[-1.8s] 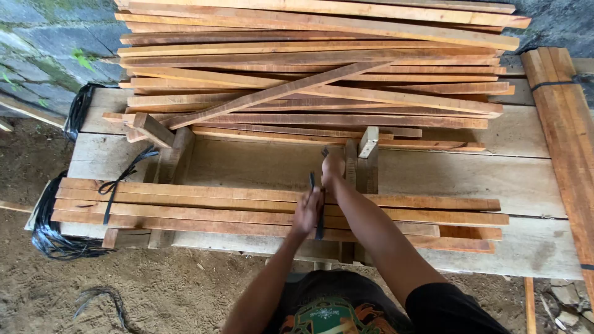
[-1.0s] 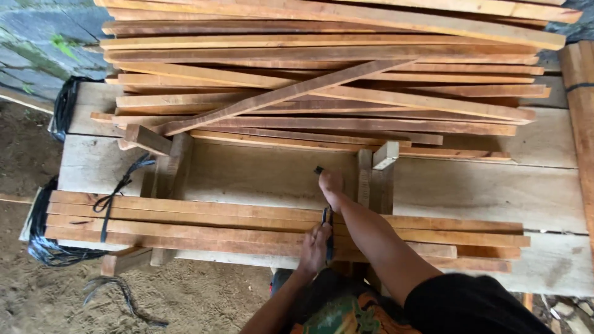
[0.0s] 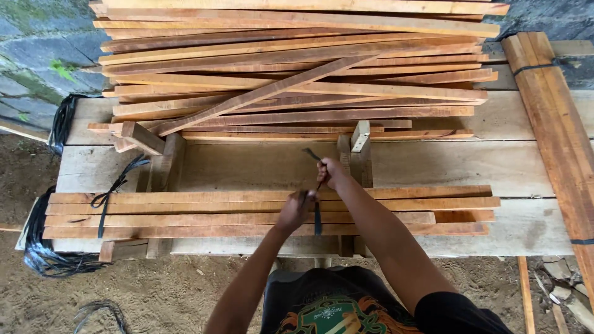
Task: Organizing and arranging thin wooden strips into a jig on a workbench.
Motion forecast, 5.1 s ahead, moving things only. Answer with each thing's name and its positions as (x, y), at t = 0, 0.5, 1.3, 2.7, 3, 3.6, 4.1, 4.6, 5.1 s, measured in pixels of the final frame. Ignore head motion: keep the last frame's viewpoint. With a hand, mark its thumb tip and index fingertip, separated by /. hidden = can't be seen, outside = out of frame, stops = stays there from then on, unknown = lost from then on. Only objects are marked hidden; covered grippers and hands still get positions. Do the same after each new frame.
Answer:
black plastic tie string: (316, 195) (319, 194) (315, 203) (314, 203) (316, 205) (318, 205) (318, 216) (313, 201) (316, 199)
left hand: (315, 193)/(315, 202) (305, 182)/(314, 200) (305, 196)/(314, 206) (309, 200)/(311, 210) (312, 201)/(310, 211) (313, 176)/(311, 189) (306, 191)/(308, 181) (316, 194)/(313, 195) (320, 199)/(316, 192)
right hand: (321, 159)/(317, 164) (325, 148)/(325, 154) (310, 173)/(312, 178) (306, 170)/(308, 178) (309, 175)/(312, 178) (322, 199)/(331, 205) (319, 216)/(325, 215) (318, 211)/(315, 202) (312, 174)/(316, 171)

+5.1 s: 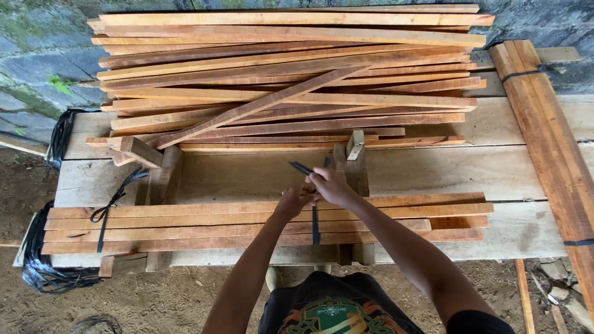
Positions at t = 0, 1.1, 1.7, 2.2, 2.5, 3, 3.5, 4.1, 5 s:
black plastic tie string: (314, 199) (315, 201) (314, 202) (313, 200) (314, 200) (315, 199) (314, 198) (314, 200) (314, 182)
left hand: (318, 199)/(313, 193) (316, 197)/(313, 197) (315, 200)/(317, 198) (315, 202)/(313, 196) (309, 199)/(312, 193) (310, 198)/(310, 195) (312, 197)/(309, 200) (314, 208)/(313, 216) (195, 217)/(192, 202)
right hand: (309, 174)/(312, 172) (315, 202)/(312, 194) (317, 196)/(312, 201) (318, 197)/(317, 195) (312, 191)/(325, 200) (316, 194)/(321, 194) (314, 189)/(319, 194) (306, 181)/(313, 181) (291, 201)/(301, 191)

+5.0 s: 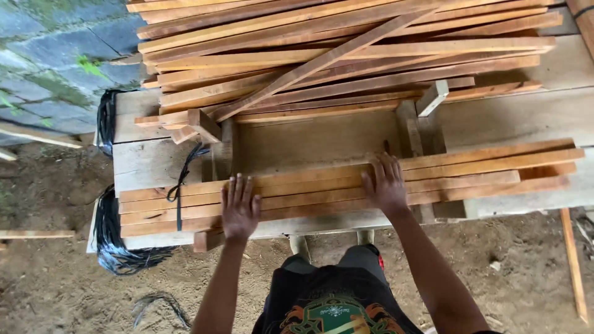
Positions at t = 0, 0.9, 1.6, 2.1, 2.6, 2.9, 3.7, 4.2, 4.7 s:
tied bundle of wooden strips: (334, 188) (330, 175) (325, 150) (326, 137) (326, 134) (323, 150) (335, 173) (327, 161) (327, 157)
black plastic tie string: (387, 150) (386, 150) (390, 153) (392, 155) (388, 154) hidden hidden (385, 138) (386, 139)
left hand: (258, 194)/(251, 178) (247, 193)/(259, 167) (248, 174)/(239, 157) (256, 142)/(254, 128) (260, 151)/(250, 130) (260, 167)/(252, 143) (267, 188)/(265, 166) (260, 167)/(256, 144) (264, 183)/(270, 153)
right hand: (363, 172)/(371, 160) (380, 183)/(372, 165) (367, 159)/(377, 138) (359, 145)/(368, 126) (356, 143)/(364, 121) (357, 159)/(367, 142) (353, 175)/(367, 149) (343, 163)/(356, 136) (356, 173)/(350, 141)

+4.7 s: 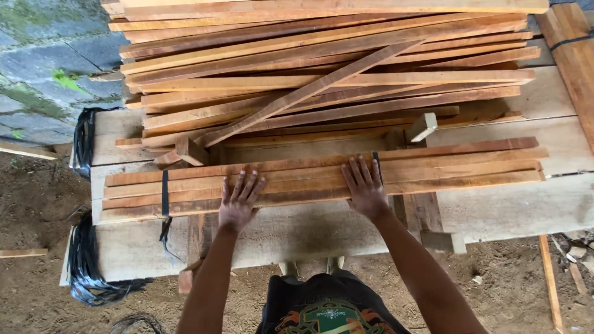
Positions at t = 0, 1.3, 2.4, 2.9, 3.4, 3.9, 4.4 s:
tied bundle of wooden strips: (320, 179) (325, 203) (326, 176) (325, 175) (331, 214) (322, 200) (320, 202)
black plastic tie string: (376, 161) (433, 200) (416, 149) (411, 148) (391, 223) (382, 177) (381, 177)
left hand: (258, 205)/(264, 177) (246, 222)/(258, 202) (265, 195)/(255, 174) (263, 191)/(251, 171) (266, 229)/(257, 204) (267, 207)/(256, 180) (265, 212)/(255, 188)
right hand: (348, 194)/(342, 164) (368, 214)/(359, 198) (351, 185)/(361, 164) (348, 186)/(358, 164) (351, 218)/(358, 194) (343, 197)/(354, 174) (338, 202)/(351, 176)

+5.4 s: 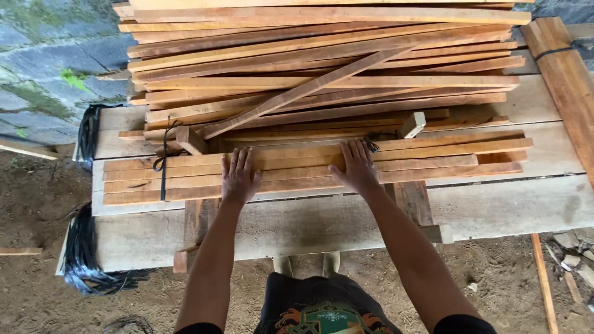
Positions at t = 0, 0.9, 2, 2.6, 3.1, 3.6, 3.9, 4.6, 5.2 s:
tied bundle of wooden strips: (314, 167) (324, 164) (561, 301) outside outside outside outside outside outside
black plastic tie string: (371, 146) (374, 141) outside outside outside outside outside outside outside
left hand: (258, 173)/(252, 149) (277, 181)/(284, 187) (362, 222)/(366, 209) (508, 218)/(486, 204) outside/(554, 177) outside/(555, 148) (591, 137)/(544, 148) (552, 151)/(536, 149) (573, 158)/(540, 144)
right hand: (331, 170)/(342, 143) (315, 152)/(335, 152) (465, 221)/(505, 212) outside outside outside outside outside (570, 186)/outside

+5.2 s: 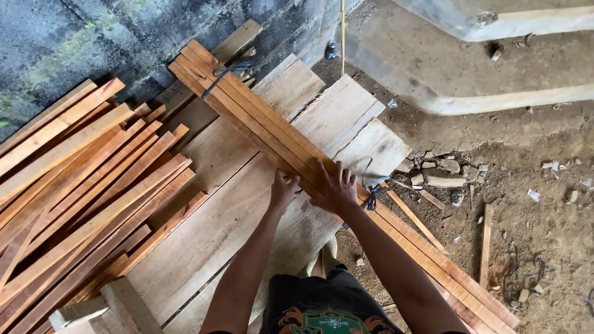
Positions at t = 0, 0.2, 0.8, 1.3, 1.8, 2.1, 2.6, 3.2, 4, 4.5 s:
tied bundle of wooden strips: (329, 183) (332, 186) (338, 189) (363, 223) stops
left hand: (299, 175)/(280, 168) (300, 176)/(286, 168) (299, 187)/(299, 163) (298, 217)/(298, 199) (262, 286)/(256, 261) outside/(213, 331) outside outside outside outside
right hand: (312, 203)/(320, 158) (312, 205)/(319, 157) (309, 198)/(321, 160) (300, 207)/(311, 180) (281, 286)/(294, 242) outside/(257, 295) outside outside outside/(52, 324) outside

